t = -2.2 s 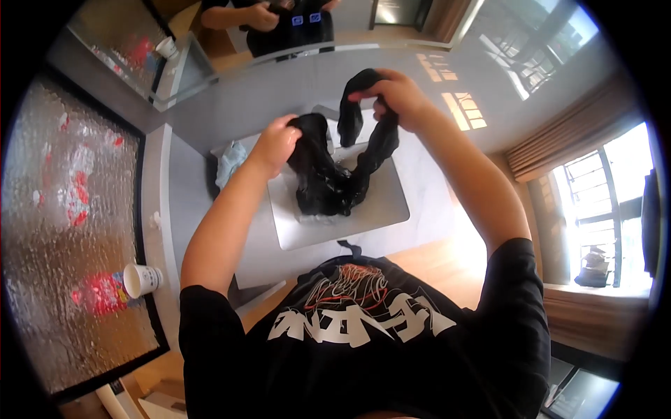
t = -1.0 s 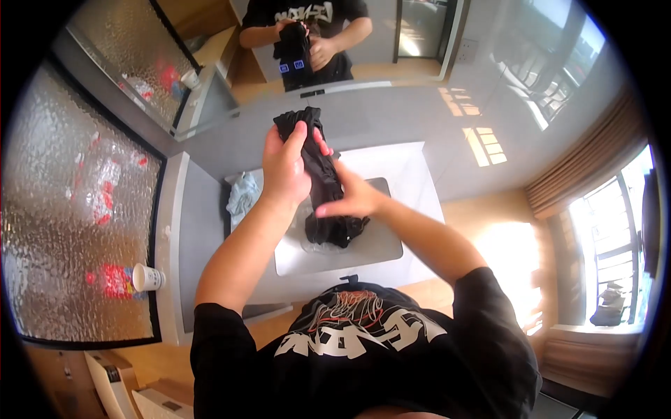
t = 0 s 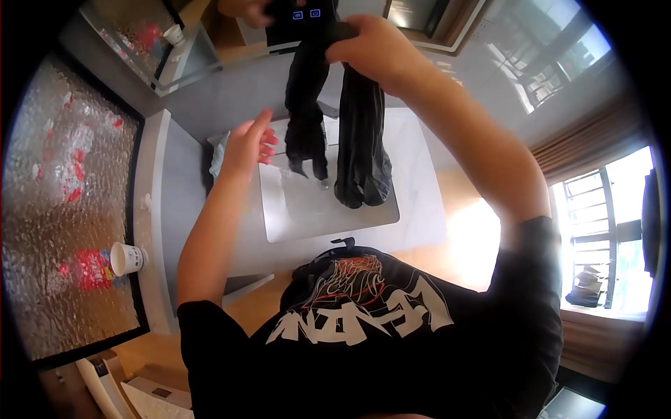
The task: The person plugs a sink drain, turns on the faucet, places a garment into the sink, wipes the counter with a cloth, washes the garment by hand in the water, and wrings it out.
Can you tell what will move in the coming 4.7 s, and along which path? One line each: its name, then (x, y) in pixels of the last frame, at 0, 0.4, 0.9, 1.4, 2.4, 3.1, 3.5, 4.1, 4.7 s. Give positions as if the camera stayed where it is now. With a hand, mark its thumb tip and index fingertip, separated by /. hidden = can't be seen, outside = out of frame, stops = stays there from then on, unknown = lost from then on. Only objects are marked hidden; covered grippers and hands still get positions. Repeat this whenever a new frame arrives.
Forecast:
wet black garment: (354, 110) (346, 127) (326, 121) (303, 132) (280, 179) (321, 175) (363, 160) (355, 161) (350, 142)
left hand: (272, 114)/(268, 123) (342, 103)/(324, 52) (287, 145)/(284, 126) (290, 199)/(292, 182) (271, 167)/(287, 149) (315, 159)/(340, 147) (364, 190)/(345, 168) (372, 127)/(371, 111) (354, 149)/(353, 128)
right hand: (330, 58)/(334, 45) (336, 63)/(334, 45) (312, 61)/(306, 41) (280, 64)/(277, 48) (305, 151)/(314, 143) (325, 191)/(328, 162) (389, 134)/(373, 136) (387, 157)/(380, 100) (380, 139)/(374, 109)

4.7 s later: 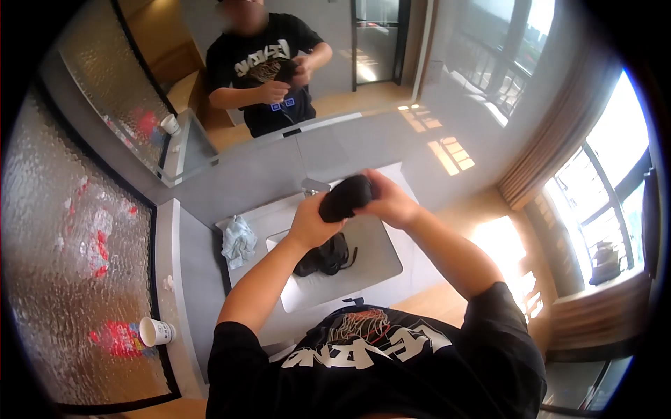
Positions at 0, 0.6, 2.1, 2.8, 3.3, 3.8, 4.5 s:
wet black garment: (338, 215) (352, 232) (368, 237) (354, 212) (362, 210) (358, 216) (338, 251)
left hand: (343, 219)/(338, 202) (345, 228)/(346, 220) (357, 232)/(364, 218) (358, 227)/(357, 223) (366, 224)/(371, 221) (366, 230)/(372, 225) (373, 251)/(373, 237)
right hand: (360, 208)/(351, 183) (366, 239)/(360, 235) (391, 200)/(376, 218) (373, 201)/(363, 188) (362, 202)/(361, 191) (360, 203)/(358, 194) (369, 254)/(373, 232)

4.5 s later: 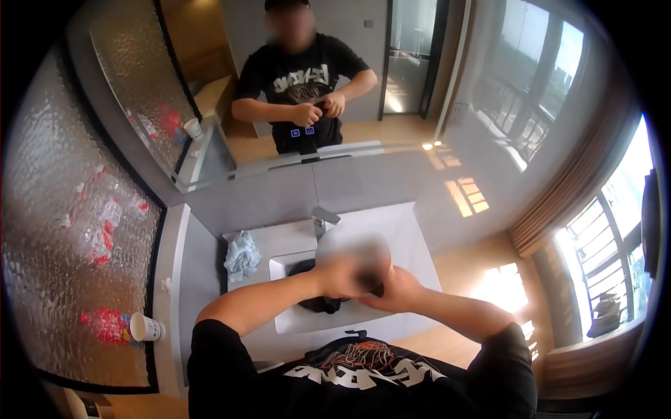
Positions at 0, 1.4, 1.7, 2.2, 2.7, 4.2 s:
wet black garment: (335, 288) (330, 273) (332, 272) (348, 272) (372, 263) (363, 271)
left hand: (369, 294)/(371, 280) (366, 285)/(363, 284) (365, 286)/(364, 279) (362, 291)/(358, 262) (368, 265)/(371, 255) (352, 253)/(352, 244)
right hand: (366, 295)/(374, 273) (363, 269)/(362, 265) (361, 266)/(361, 262) (370, 271)/(368, 253) (382, 271)/(375, 244) (383, 256)/(333, 272)

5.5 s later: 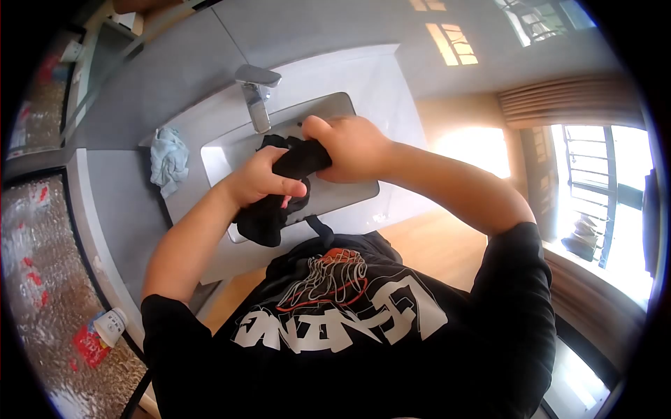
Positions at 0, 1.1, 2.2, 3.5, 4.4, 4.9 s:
wet black garment: (294, 170) (307, 158) (309, 211) (292, 148) (292, 148) (295, 193)
left hand: (302, 193)/(299, 183) (309, 198)/(315, 183) (280, 209)/(286, 190) (313, 176)/(311, 174) (321, 191)/(320, 191) (295, 210)/(286, 195)
right hand: (322, 170)/(311, 135) (335, 118)/(330, 107) (345, 194)/(294, 209) (279, 128)/(281, 123) (276, 128)/(279, 125) (335, 186)/(325, 190)

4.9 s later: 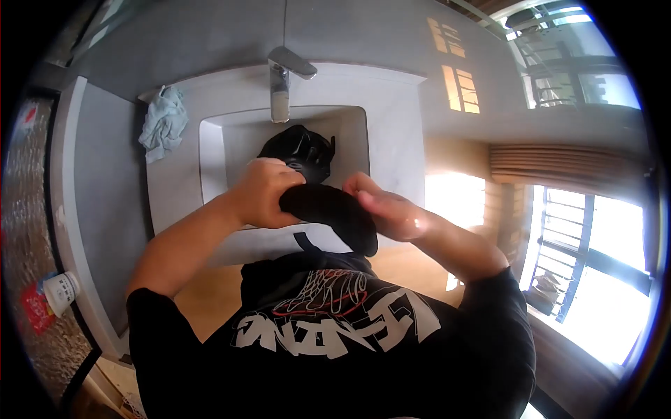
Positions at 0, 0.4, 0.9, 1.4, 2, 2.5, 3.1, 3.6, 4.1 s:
wet black garment: (309, 194) (303, 206) (311, 164) (304, 130) (304, 151) (307, 217) (316, 171) (306, 112) (302, 138)
left hand: (300, 211)/(295, 193) (300, 177)/(291, 168) (307, 197)/(304, 187) (330, 175)/(326, 175) (312, 178)/(313, 172) (291, 204)/(294, 186) (306, 208)/(304, 193) (331, 177)/(330, 172) (330, 191)/(333, 188)
right hand: (360, 197)/(344, 198) (358, 231)/(279, 224) (353, 157)/(334, 136) (294, 108)/(300, 98) (324, 159)/(336, 121) (345, 266)/(316, 235) (365, 150)/(358, 137) (297, 79)/(308, 70) (292, 96)/(300, 83)

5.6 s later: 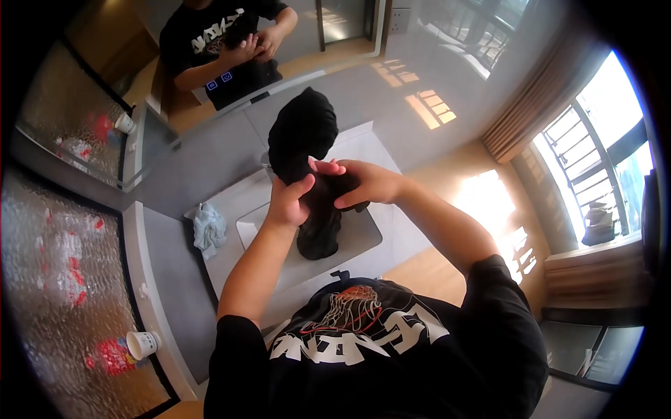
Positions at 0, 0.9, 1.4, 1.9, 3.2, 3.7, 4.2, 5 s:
wet black garment: (312, 178) (294, 181) (298, 169) (307, 169) (285, 120) (251, 140) (262, 155) (232, 156)
left hand: (310, 176)/(315, 165) (289, 156)/(286, 155) (310, 178)/(270, 129) (299, 163)/(290, 156) (229, 73)/(226, 51) (189, 48)/(191, 27) (206, 37)/(206, 31) (296, 177)/(255, 136)
right hand: (340, 208)/(323, 180) (314, 184)/(303, 171) (291, 139)/(287, 133) (325, 144)/(303, 142) (320, 134)/(308, 114) (373, 157)/(403, 139) (251, 140)/(241, 92) (192, 109)/(193, 78)

